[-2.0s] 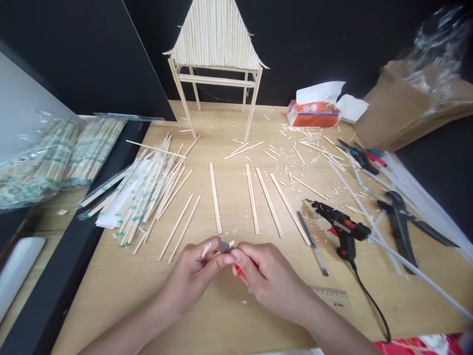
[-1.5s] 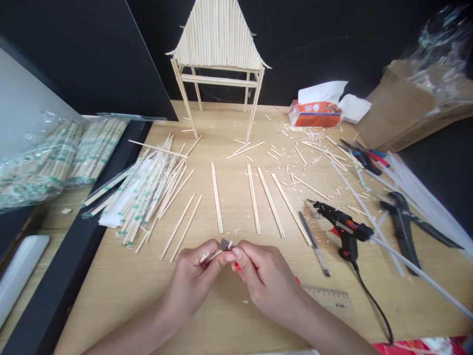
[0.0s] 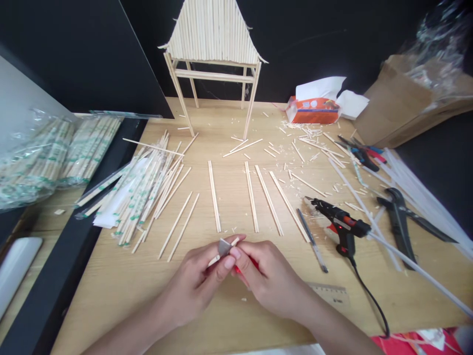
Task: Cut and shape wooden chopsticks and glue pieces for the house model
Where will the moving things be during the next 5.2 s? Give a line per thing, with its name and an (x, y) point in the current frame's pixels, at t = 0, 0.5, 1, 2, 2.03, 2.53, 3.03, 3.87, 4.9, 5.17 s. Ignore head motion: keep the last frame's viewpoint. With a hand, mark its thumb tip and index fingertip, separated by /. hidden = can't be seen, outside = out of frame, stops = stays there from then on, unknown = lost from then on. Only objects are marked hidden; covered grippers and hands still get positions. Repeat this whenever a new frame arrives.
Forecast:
red utility knife: (246, 263) (246, 263) (240, 265) (240, 270) (240, 270) (240, 271) (240, 268) (239, 266) (239, 266) (248, 261)
wooden chopstick: (216, 258) (214, 259) (212, 261) (220, 255) (220, 255) (220, 255) (217, 255) (214, 255) (213, 256) (209, 250)
wooden chopstick: hidden hidden hidden (212, 253) (212, 253) (212, 255) (207, 252) (201, 258) (204, 258) (193, 257)
left hand: (230, 262)/(243, 247) (231, 261)/(242, 248) (230, 259)/(232, 270) (231, 256)/(230, 257) (232, 256)/(231, 256) (232, 258)/(231, 261) (233, 258)/(228, 268) (233, 254)/(221, 270) (232, 257)/(226, 269) (229, 250)/(207, 268)
right hand: (233, 253)/(242, 277) (234, 253)/(241, 278) (235, 253)/(235, 274) (235, 252)/(243, 279) (235, 252)/(243, 279) (235, 253)/(243, 279) (236, 254)/(241, 275) (237, 253)/(241, 275) (235, 252)/(239, 275) (246, 234)/(243, 262)

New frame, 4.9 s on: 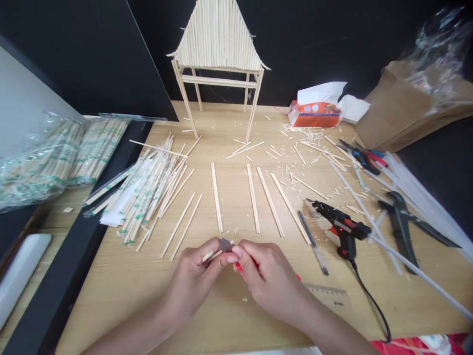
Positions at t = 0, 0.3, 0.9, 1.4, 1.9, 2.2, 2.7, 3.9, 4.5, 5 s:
red utility knife: (240, 265) (249, 260) (258, 255) (261, 254) (262, 252) (261, 253) (262, 253) (281, 225) (279, 228) (284, 225)
wooden chopstick: (215, 255) (211, 249) (219, 265) (222, 258) (222, 258) (220, 269) (220, 270) (249, 234) (246, 238) (247, 238)
wooden chopstick: (206, 256) (196, 255) (213, 250) (219, 255) (220, 257) (217, 268) (217, 269) (246, 233) stops
left hand: (233, 256)/(228, 268) (231, 249)/(210, 266) (231, 248)/(230, 245) (232, 243)/(235, 256) (233, 244)/(235, 257) (234, 242)/(235, 252) (235, 242)/(238, 252) (259, 213)/(260, 221) stops
right hand: (236, 251)/(240, 273) (247, 234)/(245, 261) (233, 246)/(235, 237) (234, 245)/(237, 238) (235, 243)/(240, 237) (234, 245)/(236, 236) (234, 241)/(238, 237) (259, 208)/(259, 211) (257, 211)/(258, 213) (262, 206)/(260, 207)

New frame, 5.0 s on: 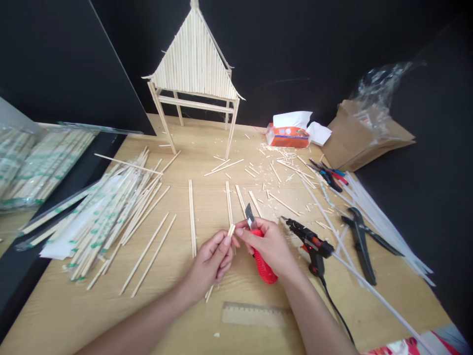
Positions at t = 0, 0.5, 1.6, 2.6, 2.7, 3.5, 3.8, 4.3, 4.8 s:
red utility knife: (258, 248) (259, 248) (296, 240) (254, 260) (254, 261) (253, 261) (254, 261) stops
wooden chopstick: (220, 264) (221, 265) (275, 220) (221, 269) (220, 266) (220, 267) (220, 266) (220, 269) (219, 238)
wooden chopstick: (218, 263) (219, 263) (217, 270) (215, 266) (217, 266) (218, 266) (218, 266) (217, 268) (216, 237)
right hand: (237, 230)/(236, 229) (237, 228)/(237, 231) (305, 205)/(308, 209) (234, 229)/(237, 233) (235, 227)/(238, 233) (236, 228)/(237, 233) (236, 228)/(237, 233) (235, 229)/(237, 233) (244, 231)/(240, 249)

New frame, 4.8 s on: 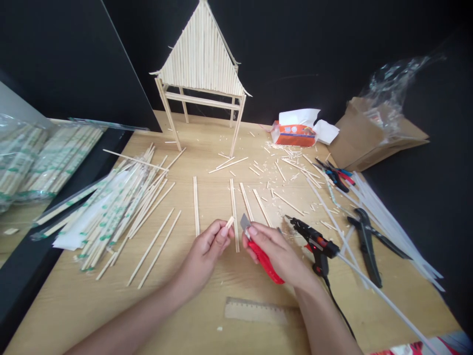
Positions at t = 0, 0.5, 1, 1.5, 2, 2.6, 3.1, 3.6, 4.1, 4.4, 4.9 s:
red utility knife: (261, 255) (251, 261) (243, 270) (244, 268) (244, 269) (240, 270) (240, 271) (240, 269) (238, 269) (236, 269) (240, 275)
wooden chopstick: (223, 235) (227, 241) (217, 248) (217, 248) (218, 252) (219, 258) (218, 261) (217, 261) (213, 261) (210, 259) (215, 259)
wooden chopstick: (221, 234) (225, 240) (215, 247) (214, 247) (216, 251) (216, 257) (216, 259) (214, 260) (210, 261) (207, 259) (205, 261)
left hand: (230, 228)/(234, 239) (231, 240)/(237, 234) (221, 250)/(231, 240) (221, 251)/(218, 255) (228, 253)/(217, 256) (228, 260)/(231, 273) (230, 263)/(235, 272) (231, 264)/(239, 266) (228, 261)/(226, 272) (225, 260)/(219, 272) (228, 261)/(221, 270)
right hand: (249, 228)/(244, 246) (240, 241)/(242, 262) (234, 251)/(238, 276) (235, 252)/(237, 275) (237, 251)/(240, 275) (231, 250)/(235, 274) (233, 252)/(239, 276) (233, 254)/(238, 276) (232, 254)/(236, 274) (231, 253)/(233, 274) (230, 254)/(237, 277)

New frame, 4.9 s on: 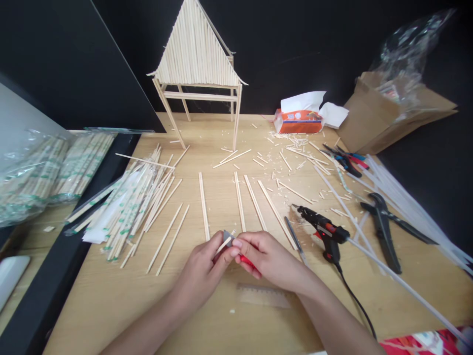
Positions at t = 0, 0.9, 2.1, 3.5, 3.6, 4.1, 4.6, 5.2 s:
red utility knife: (245, 260) (241, 255) (244, 256) (237, 256) (236, 256) (244, 260) (241, 259) (237, 256)
left hand: (235, 249)/(228, 257) (230, 245)/(220, 260) (233, 250)/(242, 232) (226, 244)/(212, 263) (227, 242)/(214, 259) (235, 247)/(232, 252) (231, 247)/(227, 257) (227, 241)/(211, 260)

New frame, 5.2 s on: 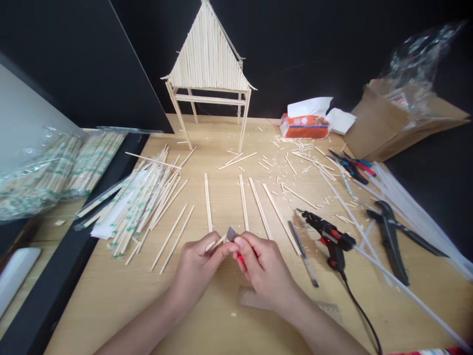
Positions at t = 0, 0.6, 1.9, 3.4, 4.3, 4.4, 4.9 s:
wooden chopstick: (218, 245) (224, 252) (217, 245) (215, 253) (221, 250) stops
left hand: (231, 242)/(215, 260) (237, 250)/(240, 257) (231, 245)/(222, 260) (232, 250)/(229, 260) (238, 251)/(234, 255) (237, 250)/(235, 253) (240, 255)/(249, 241)
right hand: (238, 239)/(239, 261) (237, 242)/(241, 266) (236, 239)/(237, 263) (237, 245)/(240, 265) (238, 243)/(244, 267) (239, 241)/(245, 264) (236, 242)/(247, 269)

